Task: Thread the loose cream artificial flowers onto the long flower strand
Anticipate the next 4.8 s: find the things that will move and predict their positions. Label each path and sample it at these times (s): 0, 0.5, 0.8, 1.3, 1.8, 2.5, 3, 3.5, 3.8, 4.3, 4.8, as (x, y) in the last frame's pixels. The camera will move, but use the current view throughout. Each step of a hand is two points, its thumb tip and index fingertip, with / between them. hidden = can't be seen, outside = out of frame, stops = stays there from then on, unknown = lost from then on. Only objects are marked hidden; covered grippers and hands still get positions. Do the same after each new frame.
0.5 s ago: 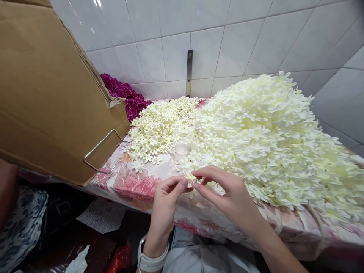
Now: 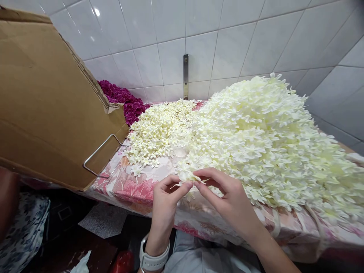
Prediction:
cream artificial flower: hidden hidden hidden hidden hidden (188, 171) hidden hidden hidden (262, 196) (269, 200)
left hand: (192, 181)/(185, 187) (177, 165)/(174, 160) (196, 177)/(198, 177) (184, 171)/(175, 171) (174, 168)/(175, 164) (187, 172)/(192, 178) (191, 167)/(195, 166) (208, 162)/(206, 161) (215, 164)/(216, 166) (265, 204)/(256, 207) (271, 209)/(258, 210)
right hand: (197, 182)/(193, 178) (216, 175)/(213, 175) (206, 176)/(200, 174) (206, 172)/(200, 170) (205, 172)/(199, 173) (196, 177)/(188, 170) (184, 223)/(169, 215) (193, 258)/(175, 252) (230, 236)/(219, 225) (270, 205)/(271, 195) (277, 209)/(277, 197)

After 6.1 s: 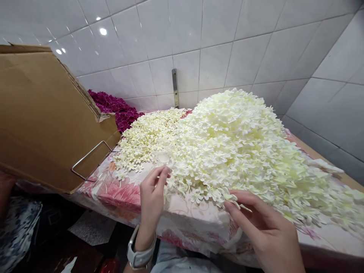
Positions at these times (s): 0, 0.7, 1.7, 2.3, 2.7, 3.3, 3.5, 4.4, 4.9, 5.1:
cream artificial flower: hidden hidden hidden hidden hidden hidden hidden (207, 197) (200, 192) (198, 201)
left hand: (172, 170)/(175, 174) (199, 196)/(203, 199) (200, 199)/(197, 201) (202, 203)/(195, 201) (164, 170)/(162, 164) (181, 177)/(174, 173) (168, 168)/(164, 162) (204, 198)/(205, 199) (192, 192)/(195, 190) (192, 197)/(198, 198)
right hand: (229, 203)/(231, 204) (205, 195)/(207, 193) (212, 198)/(211, 200) (213, 198)/(209, 199) (216, 194)/(217, 205) (210, 194)/(203, 190) (213, 194)/(213, 180) (219, 199)/(214, 203) (210, 196)/(210, 196) (204, 195)/(202, 209)

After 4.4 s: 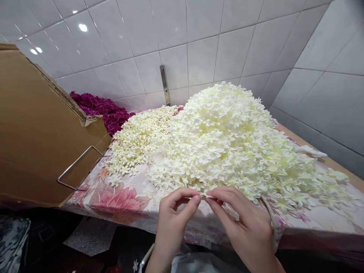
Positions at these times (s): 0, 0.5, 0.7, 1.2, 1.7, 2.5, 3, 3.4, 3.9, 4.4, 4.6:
cream artificial flower: (203, 196) (196, 191) (195, 201) (192, 197) (183, 199) (189, 195) (185, 199) hidden hidden hidden hidden
left hand: (200, 198)/(202, 198) (188, 191)/(191, 190) (189, 198)/(195, 199) (191, 198)/(189, 198) (185, 203)/(179, 191) (188, 203)/(189, 196) (190, 209)/(183, 197) (156, 189)/(156, 189) (163, 188)/(162, 189) (176, 194)/(174, 196) (177, 191)/(176, 197)
right hand: (216, 197)/(210, 201) (206, 194)/(206, 194) (200, 195)/(199, 208) (191, 200)/(199, 204) (187, 207)/(189, 202) (192, 202)/(192, 201) (189, 200)/(187, 203) (192, 189)/(192, 195) (173, 182)/(169, 179) (176, 192)/(175, 196) (178, 188)/(178, 195)

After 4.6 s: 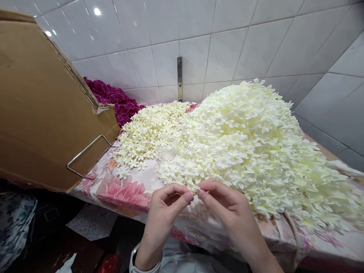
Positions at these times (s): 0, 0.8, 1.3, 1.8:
left hand: (194, 194)/(193, 200) (170, 177)/(166, 178) (188, 188)/(189, 196) (187, 185)/(187, 188)
right hand: (197, 191)/(196, 199) (192, 167)/(187, 160) (205, 183)/(203, 190) (221, 204)/(215, 200)

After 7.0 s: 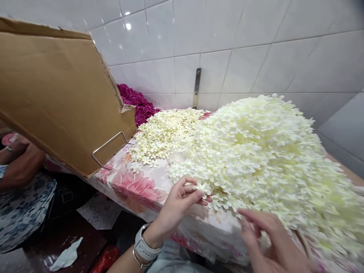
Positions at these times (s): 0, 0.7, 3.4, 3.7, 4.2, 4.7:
cream artificial flower: (202, 189) (225, 200) hidden hidden hidden hidden
left hand: (208, 191)/(198, 186) (219, 206)/(226, 207) (180, 157)/(182, 149) (181, 156)/(182, 148) (173, 133)/(175, 131) (177, 131)/(182, 136)

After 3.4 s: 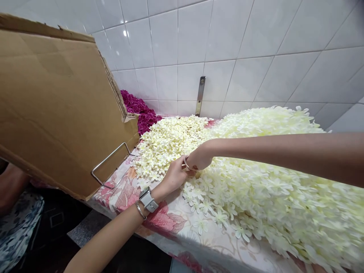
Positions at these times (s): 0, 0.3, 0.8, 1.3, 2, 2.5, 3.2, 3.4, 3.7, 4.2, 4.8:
left hand: (195, 173)/(196, 163) (196, 173)/(196, 163) (192, 149)/(191, 145) (196, 146)/(201, 150) (171, 166)/(170, 162) (171, 169)/(171, 166) stops
right hand: (174, 152)/(176, 150) (184, 165)/(187, 164) (197, 144)/(194, 142) (192, 150)/(189, 149) (191, 155)/(192, 157) (197, 152)/(197, 160) (193, 153)/(189, 154) (193, 152)/(190, 153) (195, 151)/(189, 147) (190, 147)/(198, 155) (192, 151)/(198, 156)

